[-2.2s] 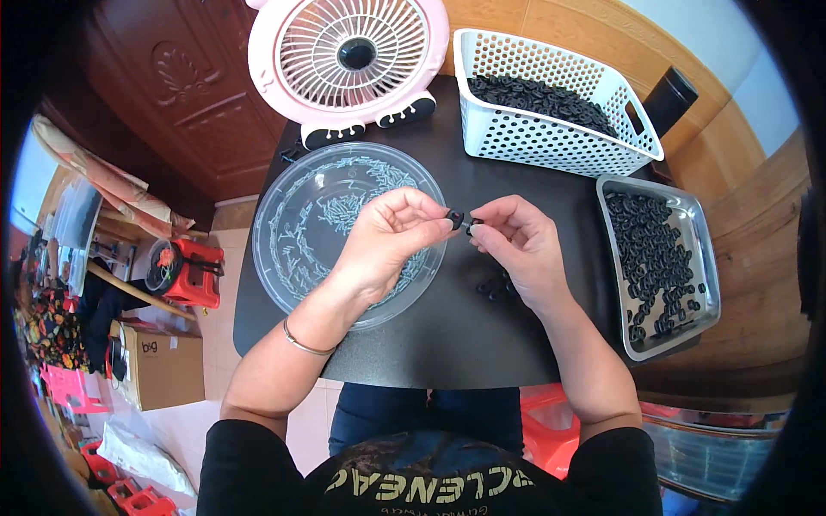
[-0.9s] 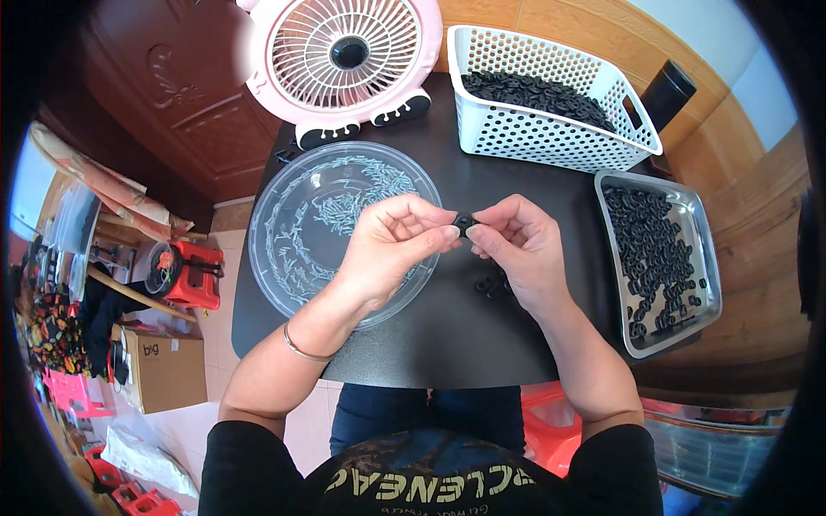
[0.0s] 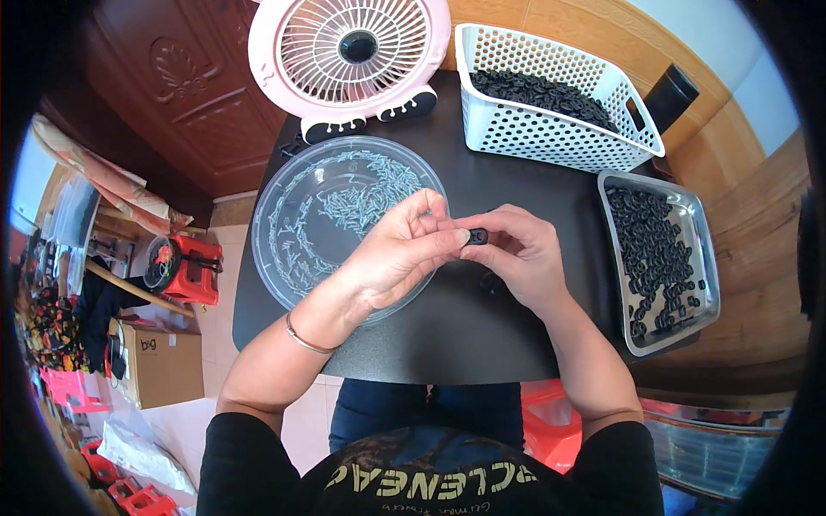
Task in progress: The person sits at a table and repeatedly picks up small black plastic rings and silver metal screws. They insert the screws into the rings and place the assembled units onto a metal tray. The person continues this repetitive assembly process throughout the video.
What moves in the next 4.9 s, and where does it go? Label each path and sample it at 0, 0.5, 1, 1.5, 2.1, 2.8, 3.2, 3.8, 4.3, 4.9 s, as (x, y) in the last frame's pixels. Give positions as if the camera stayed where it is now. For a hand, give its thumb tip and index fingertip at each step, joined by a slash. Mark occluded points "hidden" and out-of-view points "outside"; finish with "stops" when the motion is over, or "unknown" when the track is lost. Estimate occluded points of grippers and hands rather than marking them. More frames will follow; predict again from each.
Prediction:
black plastic ring: (476, 236) (569, 69) hidden hidden hidden hidden hidden hidden hidden hidden
black plastic ring: (479, 239) (572, 72) hidden hidden hidden hidden hidden hidden hidden hidden
black plastic ring: hidden hidden hidden hidden hidden hidden hidden (502, 254) (494, 252) (484, 247)
left hand: (458, 231)/(443, 220) (450, 201)/(453, 197) (429, 188)/(432, 185) (425, 219)/(426, 208) (420, 226)/(423, 213) (434, 238)/(439, 222) (417, 229)/(430, 211) (419, 226)/(423, 212) (395, 206)/(399, 193) (395, 234)/(399, 222)
right hand: (465, 253)/(461, 219) (545, 81)/(559, 47) (517, 168)/(514, 154) (511, 202)/(509, 189) (505, 213)/(501, 199) (497, 225)/(492, 210) (506, 225)/(503, 215) (512, 262)/(512, 241) (504, 256)/(506, 241) (495, 251)/(495, 237)

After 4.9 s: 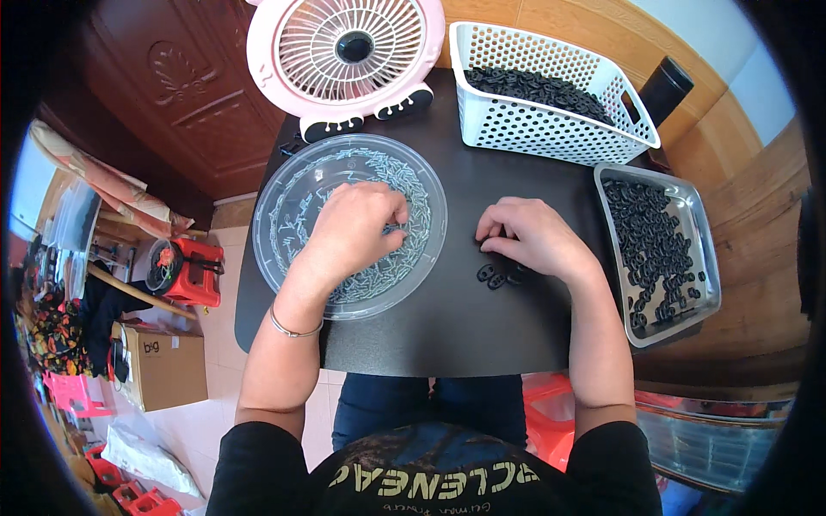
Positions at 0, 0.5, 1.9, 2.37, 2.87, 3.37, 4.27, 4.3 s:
black plastic ring: (481, 241) (482, 205) (461, 211) (463, 208) stops
left hand: (394, 229)/(397, 218) (388, 226)/(392, 218) (447, 217)/(440, 191) (450, 215)/(444, 191) (449, 209)/(451, 211) (443, 213)/(443, 209) (446, 201)/(450, 213) (446, 202)/(450, 213)
right hand: (493, 245)/(492, 231) (487, 210)/(490, 200) (468, 216)/(466, 205) (470, 213)/(467, 204) (473, 206)/(469, 195) stops

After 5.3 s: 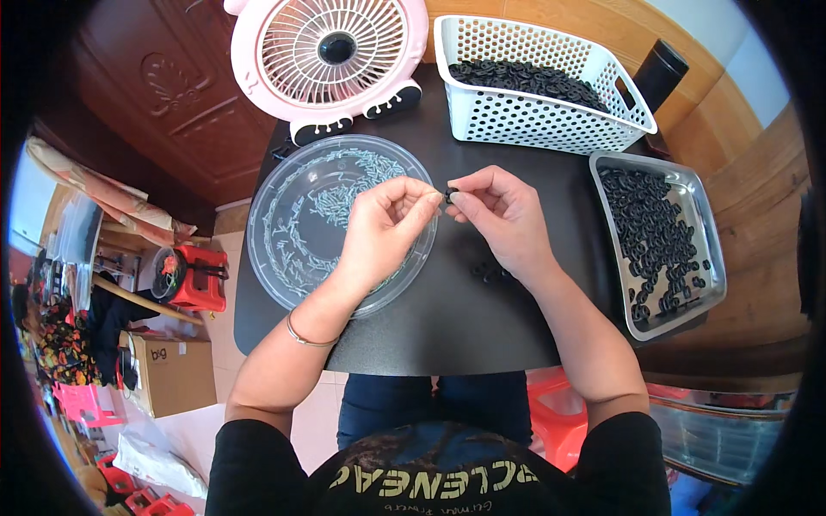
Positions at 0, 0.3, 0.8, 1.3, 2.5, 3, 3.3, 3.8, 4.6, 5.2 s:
black plastic ring: hidden hidden hidden hidden hidden hidden hidden hidden (510, 220) (480, 210)
left hand: (434, 200)/(436, 203) (434, 203)/(433, 203) (430, 203)/(430, 201) (435, 202)/(436, 204) (434, 211)/(436, 208) (433, 214)/(435, 212) (438, 207)/(439, 205) (431, 208)/(433, 201) (468, 239)/(480, 212) (495, 217)/(506, 207)
right hand: (460, 196)/(457, 191) (458, 200)/(454, 193) (456, 200)/(451, 194) (457, 198)/(452, 189) (456, 202)/(450, 194) (452, 203)/(446, 195) (458, 196)/(454, 188) (469, 191)/(457, 183) (532, 146)/(529, 137) (532, 146)/(534, 139)

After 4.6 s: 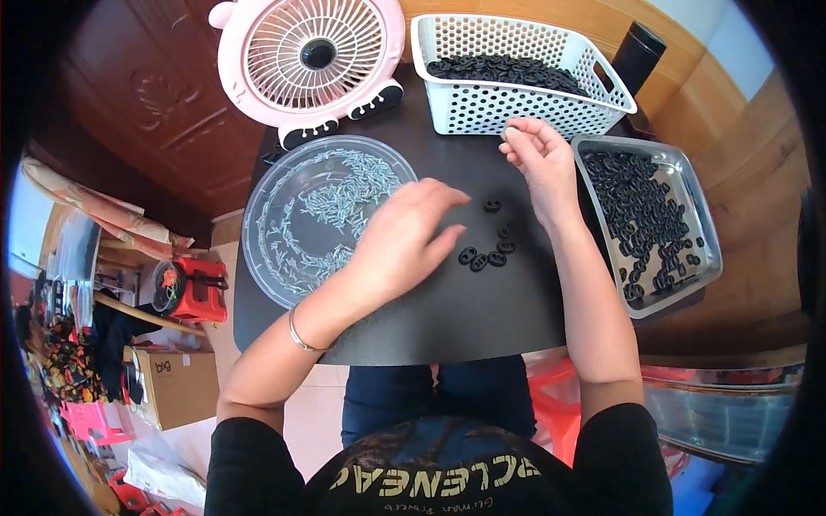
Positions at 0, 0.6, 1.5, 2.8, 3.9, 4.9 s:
black plastic ring: hidden hidden (443, 186) (432, 191) (434, 195) (437, 203)
black plastic ring: (492, 205) (461, 196) (407, 182) (420, 184) (423, 188) (430, 200)
left hand: (452, 226)/(462, 199) (480, 206)/(490, 194) (406, 189)/(415, 170) (415, 196)/(413, 179) (420, 202)/(419, 188) (418, 203)/(405, 192)
right hand: (510, 133)/(507, 125) (511, 134)/(513, 127) (444, 194)/(439, 181) (441, 193)/(443, 184) (441, 192)/(446, 187) (433, 218)/(428, 189)

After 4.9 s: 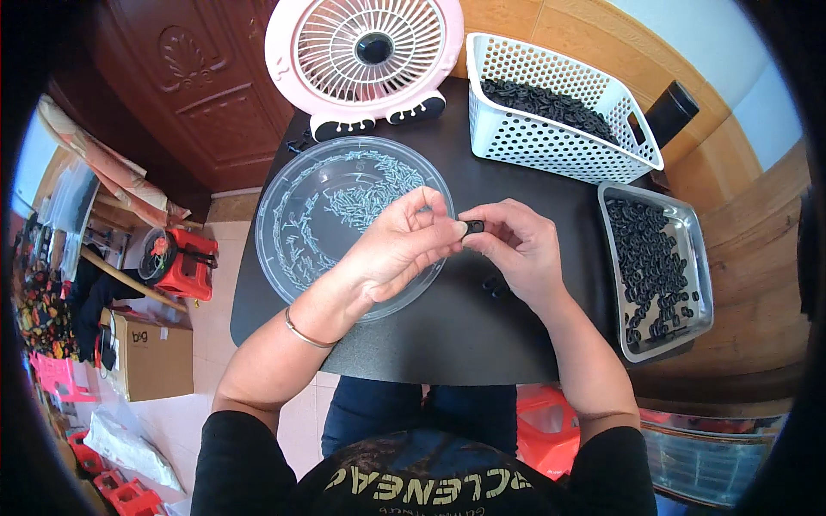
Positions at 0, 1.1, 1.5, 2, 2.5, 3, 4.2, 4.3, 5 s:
bunch of black plastic rings: (496, 285) (496, 285) (491, 286) hidden hidden hidden hidden hidden (505, 244)
left hand: (457, 226)/(445, 211) (453, 218)/(447, 213) (456, 224)/(451, 217) (458, 227)/(450, 225) (457, 228)/(449, 230) (455, 228)/(450, 228) (462, 241)/(472, 217) (463, 240)/(472, 216) (450, 213)/(455, 196)
right hand: (466, 242)/(467, 212) (564, 138)/(569, 102) (494, 300)/(502, 255) (488, 271)/(502, 261) (486, 264)/(504, 259) (484, 219)/(496, 237) (474, 228)/(461, 209) (476, 225)/(464, 211) (496, 205)/(479, 201)

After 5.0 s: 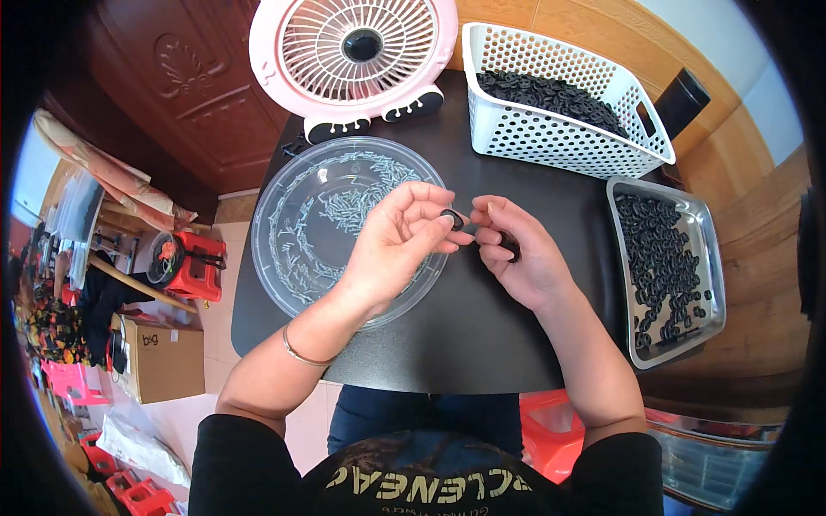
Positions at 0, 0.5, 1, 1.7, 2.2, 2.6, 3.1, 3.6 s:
black plastic ring: (452, 219) (452, 221) (460, 231) (457, 225) (463, 229) stops
left hand: (447, 217)/(453, 199) (456, 229)/(460, 209) (466, 244)/(475, 213) (453, 231)/(462, 212) (456, 234)/(453, 222) (457, 233)/(455, 226) (456, 231)/(464, 215) (464, 253)/(476, 219)
right hand: (497, 207)/(479, 202) (497, 210)/(480, 200) (506, 197)/(476, 207) (511, 192)/(476, 210) (479, 218)/(471, 217) (481, 214)/(470, 221) (480, 215)/(466, 223) (475, 223)/(470, 233)

